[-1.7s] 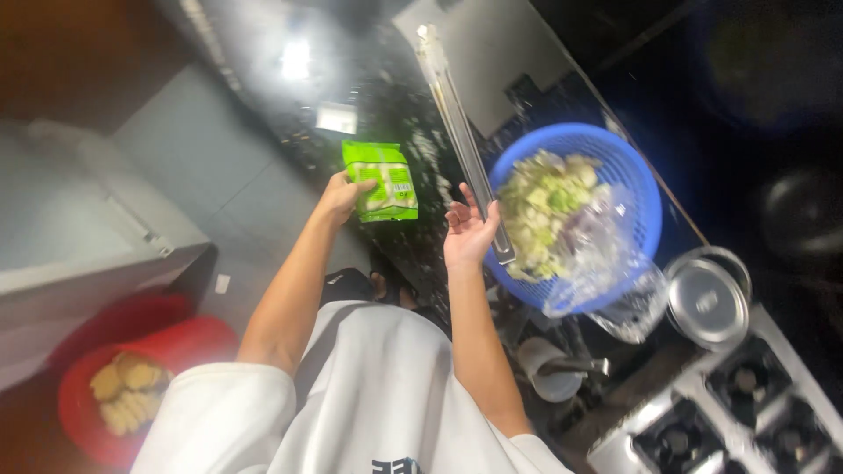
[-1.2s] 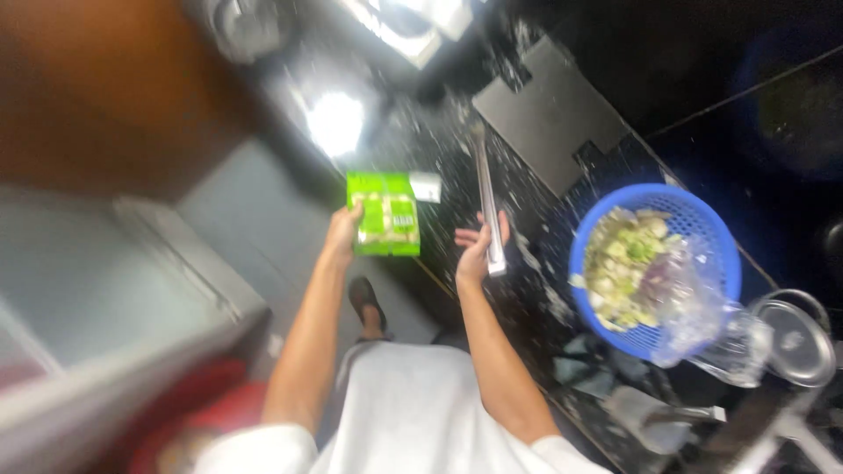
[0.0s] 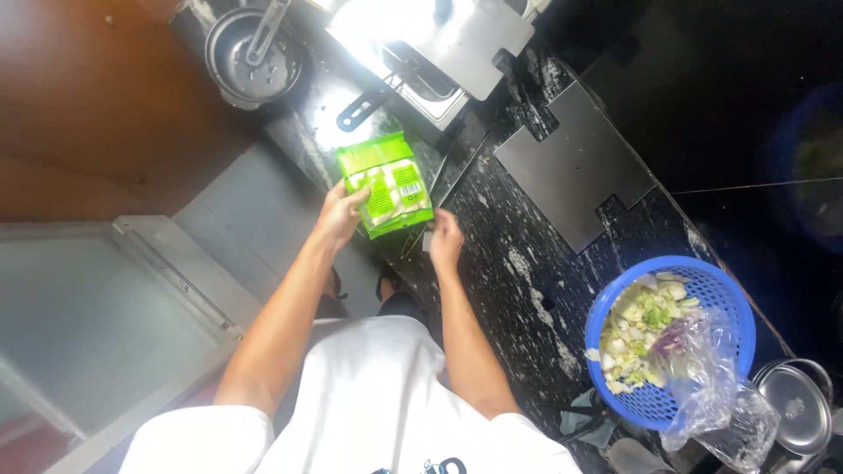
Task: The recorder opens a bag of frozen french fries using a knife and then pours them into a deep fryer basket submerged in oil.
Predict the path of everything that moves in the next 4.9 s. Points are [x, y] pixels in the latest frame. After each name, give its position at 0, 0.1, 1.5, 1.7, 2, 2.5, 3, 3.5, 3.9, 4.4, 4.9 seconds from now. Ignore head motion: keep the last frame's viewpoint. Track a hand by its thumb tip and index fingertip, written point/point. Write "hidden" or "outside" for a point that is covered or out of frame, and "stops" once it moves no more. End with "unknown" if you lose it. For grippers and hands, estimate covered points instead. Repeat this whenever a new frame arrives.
green bag of frozen french fries: [386, 184] [383, 184] [236, 220] [259, 198] [297, 138] outside outside outside outside [389, 5] [291, 62]
left hand: [368, 190]/[369, 169] [366, 193]/[366, 168] [219, 195]/[217, 196] [250, 177]/[249, 166] [294, 105]/[286, 103] outside outside outside outside [317, 35]/[327, 23] [208, 71]/[240, 63]
right hand: [438, 217]/[436, 208] [439, 207]/[432, 200] [246, 198]/[246, 192] [279, 158]/[291, 166] [311, 90]/[319, 103] [332, 26]/outside outside outside outside [412, 52]/[405, 25] [309, 102]/[336, 64]

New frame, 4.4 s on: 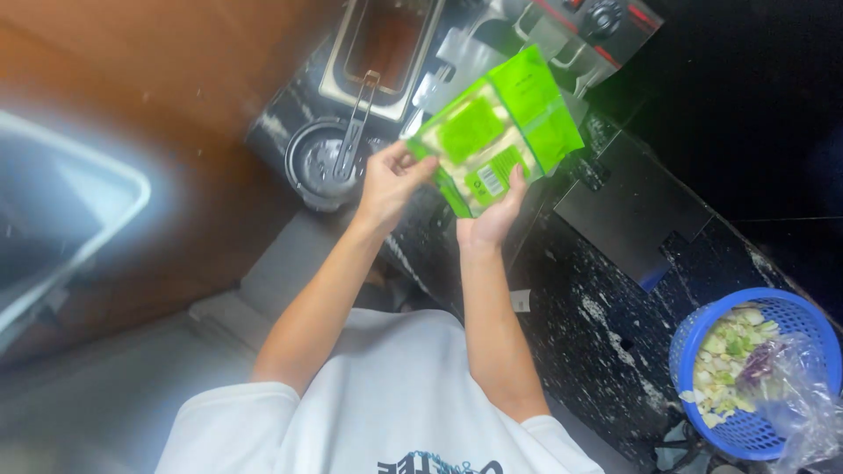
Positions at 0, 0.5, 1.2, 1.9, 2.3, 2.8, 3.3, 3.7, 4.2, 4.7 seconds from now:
green bag of frozen french fries: [497, 132] [431, 203] [336, 275] [346, 286] [341, 289] [338, 266] [348, 274] [361, 290] [367, 328] [472, 371]
left hand: [438, 167]/[440, 152] [367, 224]/[385, 208] [297, 254]/[311, 238] [332, 272]/[369, 274] [301, 246]/[316, 244] [286, 261]/[305, 230] [333, 318]/[309, 241] [340, 311]/[334, 260] [369, 319]/[371, 297] [469, 353]/[470, 338]
right hand: [523, 169]/[505, 140] [450, 234]/[459, 191] [384, 294]/[396, 281] [369, 285]/[376, 265] [362, 288]/[373, 257] [382, 285]/[395, 243] [390, 292]/[405, 250] [387, 287]/[406, 253] [385, 310]/[391, 308] [499, 375]/[504, 380]

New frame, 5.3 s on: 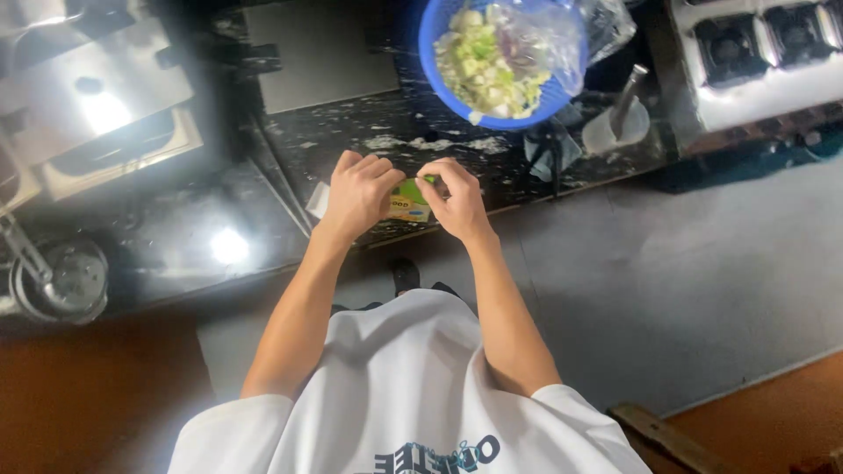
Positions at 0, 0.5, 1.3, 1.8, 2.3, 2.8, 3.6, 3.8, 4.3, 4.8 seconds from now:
green bag of frozen french fries: [410, 200] [520, 207] [570, 279] [652, 357] [716, 352] outside outside outside outside outside
left hand: [392, 193]/[401, 182] [509, 199]/[514, 197] [566, 276]/[576, 276] [658, 354]/[679, 362] [717, 342]/[738, 352] outside outside outside outside outside
right hand: [419, 181]/[422, 174] [529, 193]/[537, 196] [588, 288]/[591, 290] [686, 369]/[676, 370] [739, 361]/[734, 362] outside outside outside outside outside

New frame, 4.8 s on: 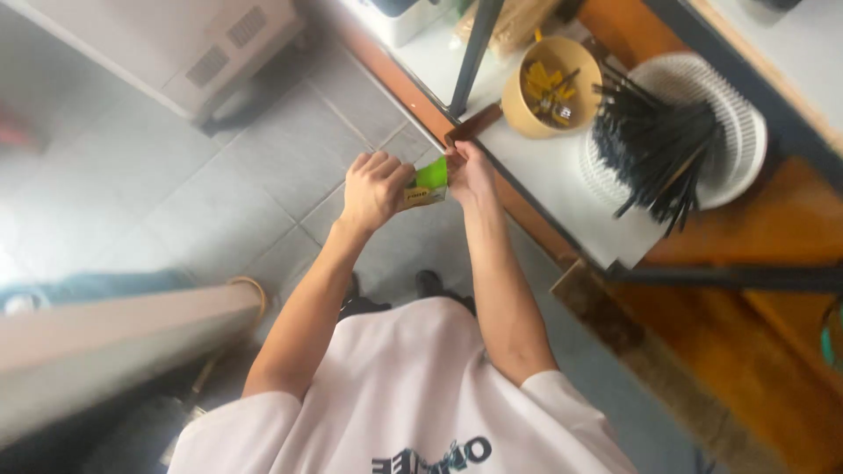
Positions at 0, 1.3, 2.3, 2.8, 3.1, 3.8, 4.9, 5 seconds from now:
green bag of frozen french fries: [424, 184] [391, 184] [403, 194] [406, 195] [433, 220] [460, 247] [602, 410] [618, 424]
knife with a wooden handle: [487, 116] [480, 108] [475, 140] [460, 182] [490, 197] [507, 231] [639, 471] outside
left hand: [405, 177]/[407, 172] [383, 166]/[380, 164] [392, 177]/[391, 177] [397, 180]/[394, 180] [417, 206]/[415, 204] [448, 235]/[445, 235] [596, 396]/[596, 396] [611, 416]/[615, 414]
right hand: [460, 139]/[453, 140] [477, 163]/[450, 154] [493, 168]/[465, 155] [451, 230]/[439, 207] [502, 240]/[478, 213] [501, 290]/[490, 263] outside outside

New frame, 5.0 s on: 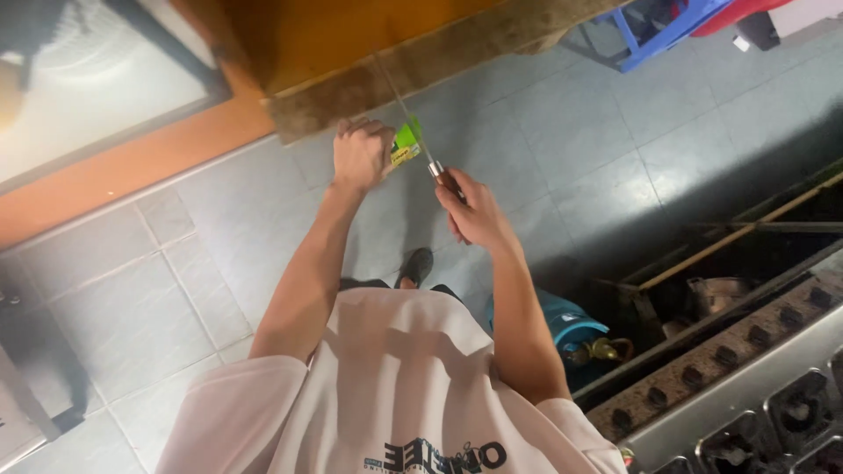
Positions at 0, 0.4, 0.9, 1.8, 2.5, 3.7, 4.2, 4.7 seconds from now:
green bag of frozen french fries: [402, 144] [443, 103] [459, 47] [484, 45] [490, 52] [429, 42] [412, 32] [502, 32]
knife with a wooden handle: [421, 144] [459, 103] [474, 50] [511, 51] [513, 49] [451, 52] [467, 33] outside
left hand: [392, 147]/[391, 143] [431, 103]/[430, 97] [461, 57]/[452, 46] [468, 33]/[471, 35] [474, 41]/[479, 41] [412, 27]/[414, 29] [396, 22]/[393, 28] [490, 22]/[495, 21]
right hand: [437, 189]/[435, 186] [473, 147]/[467, 144] [482, 82]/[476, 84] [524, 74]/[518, 79] [526, 74]/[521, 87] [463, 77]/[460, 90] [443, 73]/[456, 62] [504, 54]/[521, 14]

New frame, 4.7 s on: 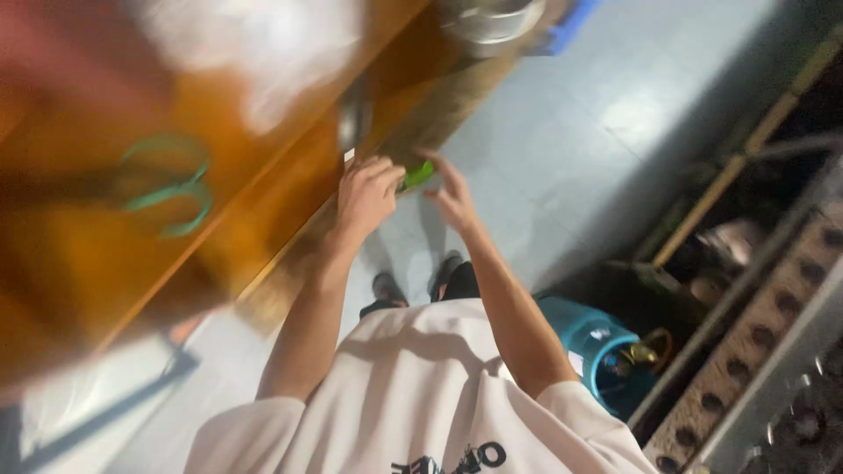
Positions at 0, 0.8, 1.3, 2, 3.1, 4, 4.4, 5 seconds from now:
green bag of frozen french fries: [414, 176] [740, 98] outside outside outside outside outside outside
left hand: [399, 174]/[403, 169] [734, 105]/[731, 97] outside outside outside outside outside outside
right hand: [425, 186]/[424, 147] [764, 84]/[764, 85] outside outside outside outside outside outside

